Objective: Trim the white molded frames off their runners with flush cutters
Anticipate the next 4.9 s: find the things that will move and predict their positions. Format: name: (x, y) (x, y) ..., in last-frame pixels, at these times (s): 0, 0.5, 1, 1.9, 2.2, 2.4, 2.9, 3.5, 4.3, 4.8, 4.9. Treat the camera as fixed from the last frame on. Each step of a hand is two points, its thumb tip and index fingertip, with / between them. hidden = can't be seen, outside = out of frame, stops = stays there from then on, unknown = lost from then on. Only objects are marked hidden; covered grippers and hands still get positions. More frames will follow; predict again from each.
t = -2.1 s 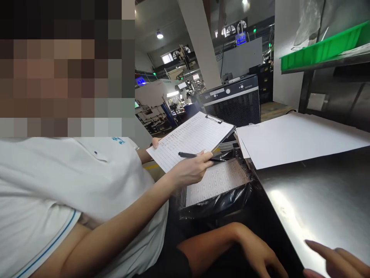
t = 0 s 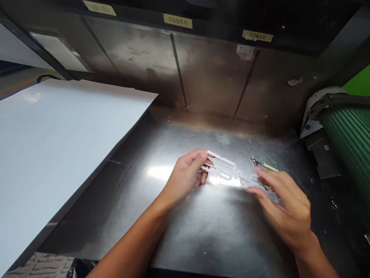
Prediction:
flush cutters with cream handles: (262, 168) (262, 168) (262, 168) (262, 168) (262, 168) (262, 168) (259, 169) (244, 181) stops
white molded frame piece with runner: (238, 176) (232, 165) (233, 165) (231, 165) (232, 160) (235, 160) (230, 151) (237, 160) (246, 168) stops
left hand: (212, 152)/(212, 161) (199, 146)/(198, 152) (198, 145)/(197, 153) (193, 141)/(200, 153) (195, 142)/(204, 151) (199, 150)/(211, 153) (211, 155)/(205, 149) (216, 164)/(212, 159) (223, 171)/(221, 167) stops
right hand: (255, 186)/(257, 174) (278, 170)/(264, 173) (282, 167)/(268, 176) (274, 165)/(271, 180) (277, 167)/(271, 166) (281, 169)/(277, 162) (258, 174)/(264, 164) (246, 184)/(236, 187) (244, 185)/(236, 191) (244, 185)/(237, 193) (244, 185)/(238, 194)

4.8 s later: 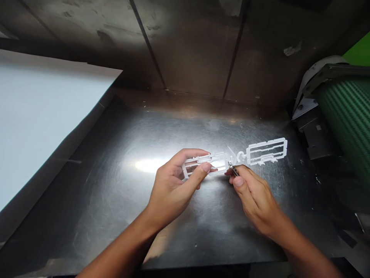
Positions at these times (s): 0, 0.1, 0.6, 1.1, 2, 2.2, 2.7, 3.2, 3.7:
flush cutters with cream handles: (234, 171) (234, 172) (216, 186) (207, 202) (264, 165) (254, 165) (238, 169) stops
white molded frame piece with runner: (236, 158) (236, 158) (216, 173) (214, 172) (220, 165) (213, 155) (214, 159) stops
left hand: (211, 162)/(209, 157) (212, 162)/(210, 157) (205, 156)/(202, 157) (213, 169)/(210, 177) (215, 167)/(211, 165) (210, 156)/(204, 161) (212, 159)/(207, 161) (212, 158)/(207, 162) (214, 156)/(204, 154)
right hand: (234, 175)/(227, 183) (234, 175)/(228, 185) (213, 189)/(221, 202) (202, 210)/(216, 213) (248, 162)/(246, 156) (245, 166)/(243, 151) (240, 170)/(239, 147) (240, 171)/(249, 142) (242, 175)/(245, 146)

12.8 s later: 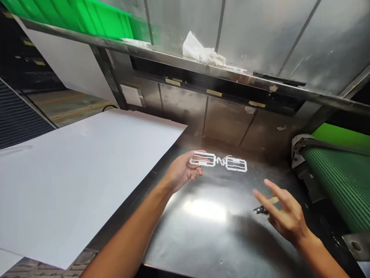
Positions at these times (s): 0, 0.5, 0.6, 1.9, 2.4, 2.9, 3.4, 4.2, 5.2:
flush cutters with cream handles: (266, 207) (279, 193) (280, 194) (279, 189) (278, 196) (278, 189) (281, 190) (281, 200) (276, 189)
white molded frame piece with runner: (220, 161) (231, 180) (232, 180) (238, 179) (238, 180) (236, 179) stops
left hand: (196, 153)/(205, 154) (212, 166)/(214, 169) (213, 167)/(215, 170) (212, 160)/(221, 174) (212, 160)/(220, 173) (215, 161)/(221, 179) (218, 162)/(214, 171) (216, 163)/(212, 167) (215, 161)/(211, 175)
right hand: (264, 198)/(256, 192) (265, 193)/(258, 186) (266, 193)/(260, 185) (265, 190)/(264, 182) (264, 192)/(266, 181) (264, 187)/(260, 180) (268, 189)/(264, 181) (265, 198)/(266, 186) (263, 191)/(258, 190)

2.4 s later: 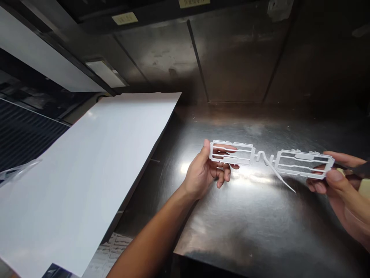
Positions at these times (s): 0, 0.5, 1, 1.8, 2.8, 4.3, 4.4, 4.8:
flush cutters with cream handles: (360, 182) (364, 170) outside outside (351, 167) (357, 168) (367, 174) (357, 180)
white molded frame piece with runner: (268, 159) (264, 159) (263, 158) (259, 161) (262, 162) (263, 158) (262, 159) (256, 149)
left hand: (213, 137)/(236, 152) (217, 139)/(238, 160) (224, 139)/(226, 150) (223, 139)/(221, 144) (214, 140)/(219, 158) (218, 139)/(233, 156) (225, 148)/(237, 154) (244, 161)/(231, 153)
right hand: (322, 174)/(324, 154) (323, 167)/(312, 153) (335, 172)/(322, 155) (327, 187)/(330, 167) (318, 172)/(306, 167) (321, 167)/(316, 167) (324, 168)/(319, 163) (329, 180)/(314, 171)

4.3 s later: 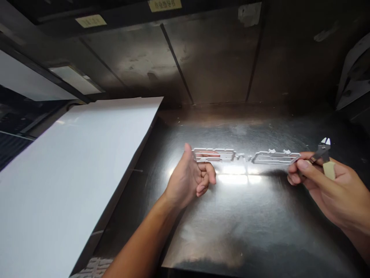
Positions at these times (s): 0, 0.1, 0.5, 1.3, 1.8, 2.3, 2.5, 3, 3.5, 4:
flush cutters with cream handles: (325, 158) (333, 163) (325, 170) (264, 186) (264, 187) (251, 197) (246, 214) (251, 207) (291, 184) (298, 172)
white molded frame piece with runner: (245, 157) (244, 158) (237, 148) (264, 170) (264, 172) (268, 171) (260, 180) (247, 167) (235, 176) (246, 166)
left hand: (196, 142)/(217, 158) (206, 151)/(220, 155) (226, 162)/(214, 155) (244, 183)/(234, 174) (245, 184)/(235, 175) (246, 180)/(241, 170) (251, 184)/(248, 185) (248, 182)/(238, 185) (259, 192)/(251, 189) (238, 171)/(229, 175)
right hand: (296, 160)/(293, 161) (299, 160)/(296, 156) (302, 172)/(290, 164) (264, 192)/(260, 199) (262, 192)/(263, 203) (251, 208)/(258, 210) (241, 224)/(251, 221) (250, 222)/(254, 214) (265, 185)/(267, 187) (287, 178)/(283, 160)

